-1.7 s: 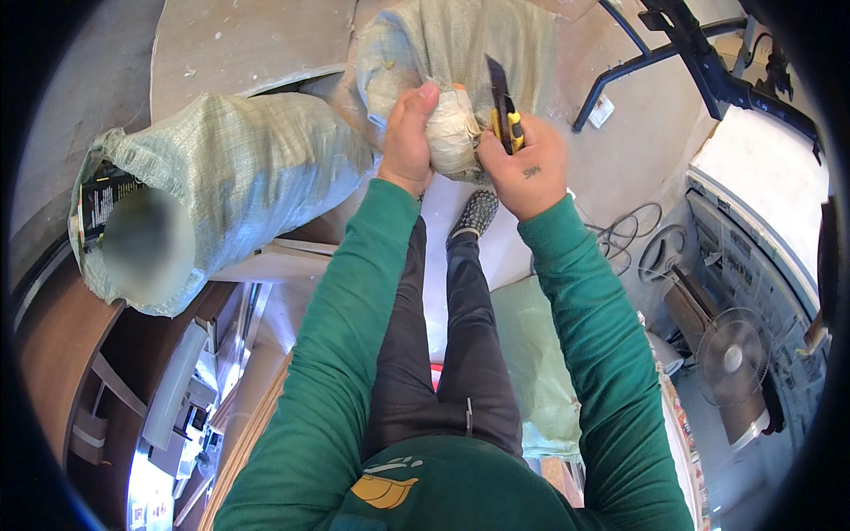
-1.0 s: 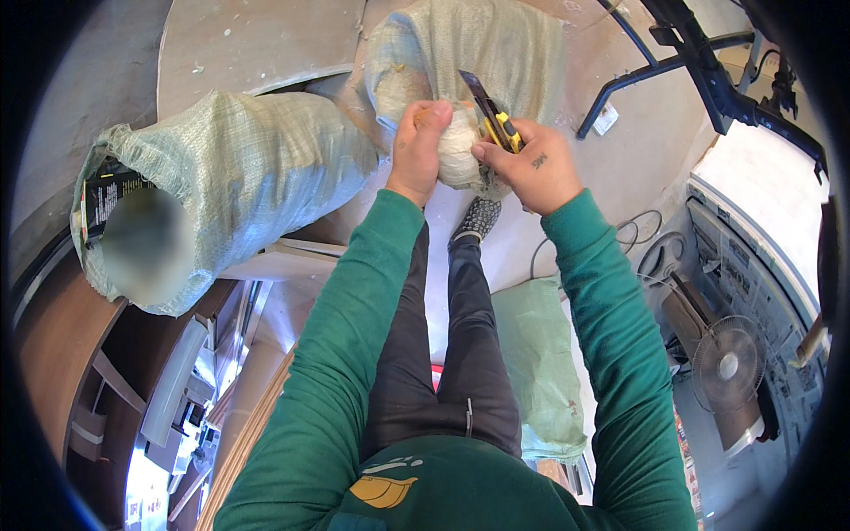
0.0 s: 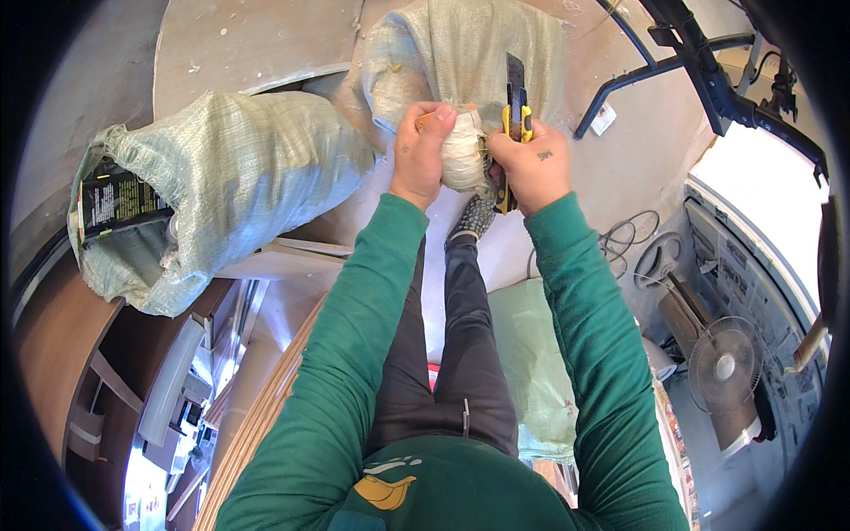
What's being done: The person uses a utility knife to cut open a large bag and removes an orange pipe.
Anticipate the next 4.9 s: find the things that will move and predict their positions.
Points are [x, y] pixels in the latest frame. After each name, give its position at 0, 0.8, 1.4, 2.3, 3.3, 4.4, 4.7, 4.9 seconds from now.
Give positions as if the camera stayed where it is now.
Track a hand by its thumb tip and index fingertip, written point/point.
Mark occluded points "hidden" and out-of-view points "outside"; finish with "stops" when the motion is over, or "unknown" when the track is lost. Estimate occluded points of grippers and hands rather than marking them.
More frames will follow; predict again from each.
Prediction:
yellow and black utility knife: [515, 123] [504, 127] [513, 121] [513, 177] [508, 127] [518, 126] [530, 132] [507, 133]
left hand: [442, 109]/[448, 109] [444, 112]/[440, 106] [480, 136]/[443, 106] [426, 119]/[433, 103] [491, 176]/[443, 115] [460, 155]/[455, 118] [456, 145]/[449, 110] [467, 145]/[453, 110]
right hand: [491, 136]/[495, 142] [478, 147]/[483, 143] [494, 132]/[500, 132] [494, 183]/[505, 168] [495, 149]/[498, 146] [488, 136]/[494, 141] [496, 134]/[505, 144] [478, 149]/[486, 148]

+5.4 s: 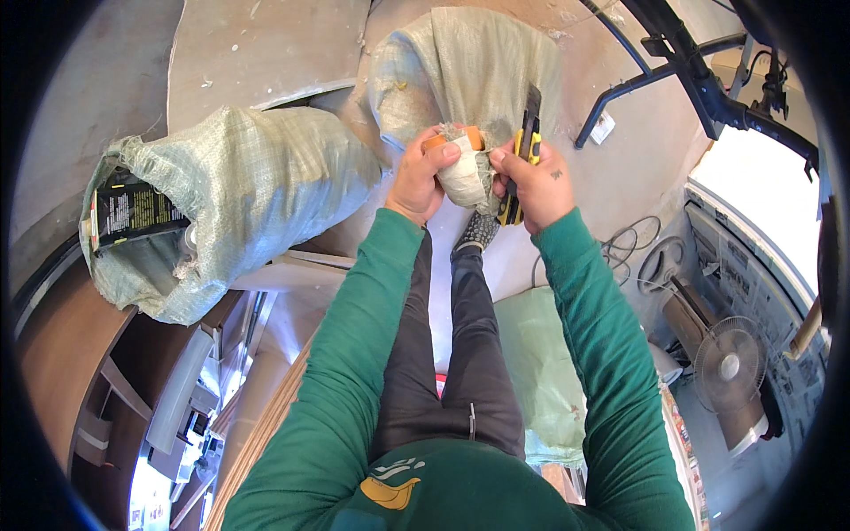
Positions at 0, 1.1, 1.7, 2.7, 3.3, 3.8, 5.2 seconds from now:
yellow and black utility knife: [525, 149] [512, 215] [534, 195] [527, 148] [514, 157] [534, 164] [506, 174]
orange pipe: [458, 146] [449, 149] [448, 154] [462, 135] [466, 137] [480, 138] [457, 149]
left hand: [452, 146]/[466, 127] [461, 153]/[435, 126] [464, 165]/[436, 132] [453, 171]/[419, 145] [443, 169]/[438, 163] [450, 164]/[449, 160] [465, 188]/[460, 194]
right hand: [494, 153]/[503, 157] [502, 223]/[513, 228] [508, 203]/[517, 199] [503, 145]/[505, 150] [489, 166]/[496, 168] [508, 160]/[512, 162] [486, 188]/[490, 177]

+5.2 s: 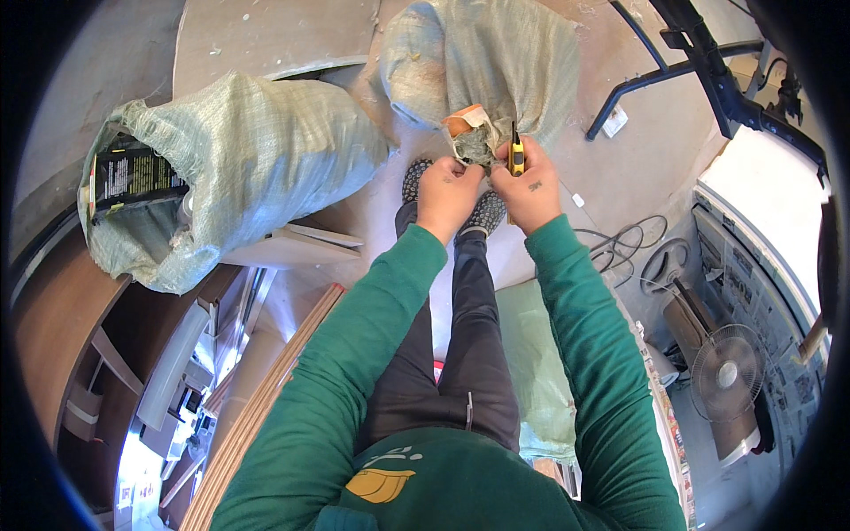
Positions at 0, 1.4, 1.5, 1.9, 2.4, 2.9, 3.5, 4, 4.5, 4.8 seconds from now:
yellow and black utility knife: [517, 154] [516, 201] [517, 200] [504, 211] [466, 195] [508, 152] [506, 153] [496, 205] [468, 230] [475, 193]
orange pipe: [467, 126] [436, 110] [436, 109] [439, 105] [424, 85] [428, 97] [448, 95] [426, 100] [414, 96] [421, 104]
left hand: [475, 167]/[469, 173] [444, 169]/[438, 174] [445, 168]/[439, 174] [451, 168]/[444, 174] [438, 159]/[432, 168] [446, 171]/[439, 176] [443, 157]/[449, 149] [445, 166]/[440, 163] [426, 165]/[424, 165] [433, 176]/[429, 173]
right hand: [496, 167]/[501, 156] [519, 218]/[524, 193] [519, 216]/[524, 189] [503, 215]/[482, 205] [458, 205]/[443, 216] [472, 167]/[492, 158] [481, 154]/[483, 157] [489, 202]/[474, 221] [469, 227]/[463, 254] [472, 202]/[468, 232]

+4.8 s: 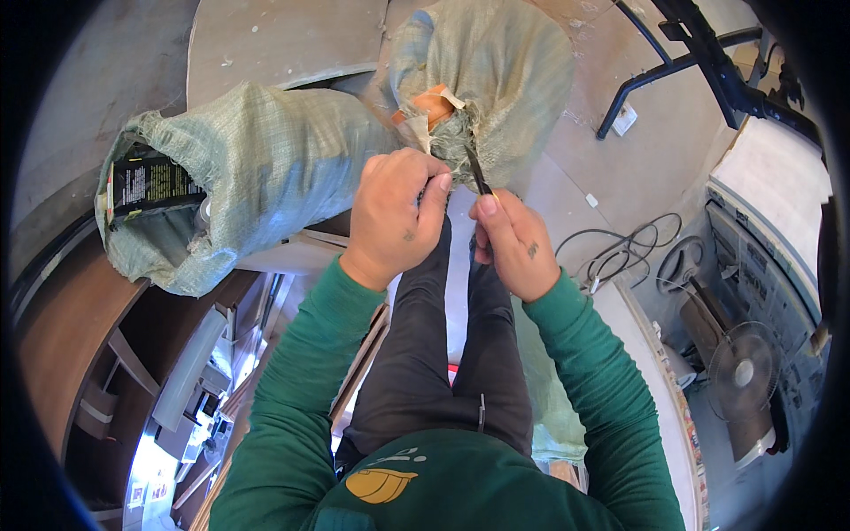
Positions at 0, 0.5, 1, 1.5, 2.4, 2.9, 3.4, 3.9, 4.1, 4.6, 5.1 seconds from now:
yellow and black utility knife: [486, 194] [501, 178] [507, 136] [485, 147] [479, 159] [487, 157] [479, 183] [446, 206] [467, 237] [458, 238] [504, 237]
orange pipe: [429, 108] [431, 107] [443, 111] [446, 121] [455, 126] [453, 128] [415, 132] [405, 130] [393, 129] [393, 141] [389, 148]
woven sack with taped neck: [483, 74] [486, 74] [489, 64] [483, 66] [478, 69] [479, 70] [480, 75] [475, 78] [473, 79] [471, 80] [458, 76]
left hand: [444, 177]/[440, 174] [439, 185]/[437, 180] [451, 196]/[453, 189] [448, 187]/[443, 185] [428, 167]/[426, 160] [445, 158]/[430, 159] [412, 171]/[406, 184] [400, 174]/[398, 193] [388, 181]/[383, 200] [376, 202]/[373, 221] [374, 219]/[373, 229]
right hand: [483, 202]/[481, 233] [492, 183]/[485, 212] [471, 163]/[506, 154] [468, 158]/[482, 156] [471, 175]/[486, 165] [473, 169]/[483, 164] [455, 195]/[467, 195] [431, 216]/[450, 229] [448, 242]/[468, 256] [440, 245]/[462, 255] [483, 245]/[496, 256]

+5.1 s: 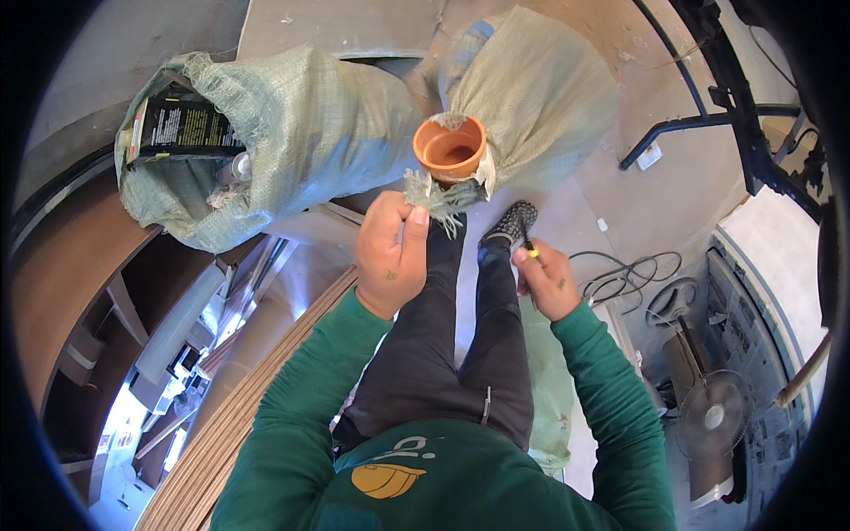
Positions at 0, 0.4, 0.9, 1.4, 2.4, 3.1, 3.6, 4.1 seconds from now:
yellow and black utility knife: [530, 248] [540, 189] [552, 197] [569, 170] [562, 198] [548, 183] [550, 188] [556, 185]
orange pipe: [449, 146] [477, 164] [490, 172] [482, 172] [484, 188] [492, 176] [500, 178] [489, 167]
left hand: [423, 210]/[418, 219] [444, 224]/[438, 227] [444, 186]/[431, 154] [494, 205]/[479, 206] [488, 204]/[479, 211] [508, 203]/[491, 205] [512, 205]/[488, 204] [509, 177]/[497, 194]
right hand: [511, 252]/[518, 264] [509, 194]/[522, 184] [520, 200]/[521, 198] [535, 174]/[539, 180] [530, 195]/[535, 201] [523, 181]/[533, 185] [540, 196]/[552, 194] [525, 189]/[544, 182]

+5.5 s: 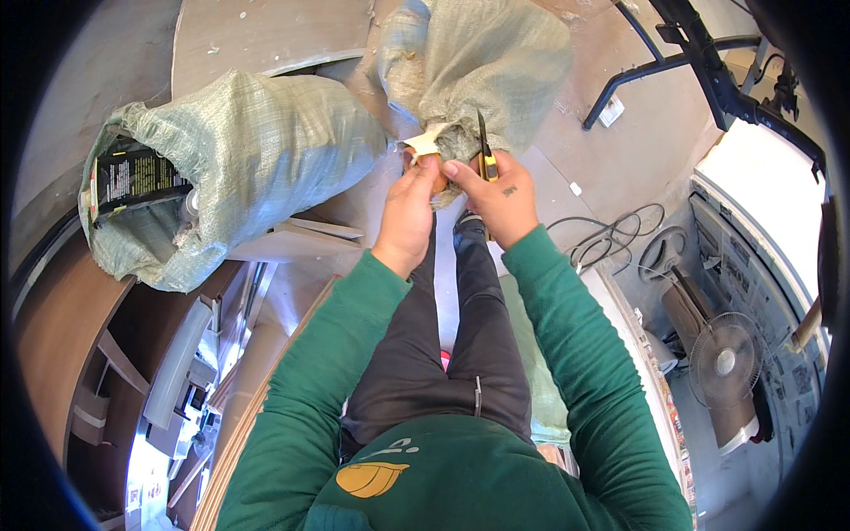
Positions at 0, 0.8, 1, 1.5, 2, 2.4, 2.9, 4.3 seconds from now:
yellow and black utility knife: [487, 159] [511, 162] [517, 159] [504, 189] [507, 167] [555, 187] [504, 167] [485, 161]
orange pipe: [428, 163] [443, 156] [450, 141] [457, 147] [460, 134] [452, 155] [446, 161] [436, 171]
left hand: [423, 155]/[451, 157] [450, 156]/[459, 148] [455, 171]/[454, 158] [481, 164]/[471, 166] [464, 133]/[464, 145] [458, 192]/[469, 170] [445, 202]/[450, 187] [453, 197]/[454, 175]
right hand: [451, 166]/[471, 179] [483, 165]/[490, 171] [487, 161]/[493, 166] [484, 164]/[482, 164] [489, 172]/[500, 165] [513, 176]/[527, 169] [474, 186]/[491, 183] [462, 169]/[477, 163]

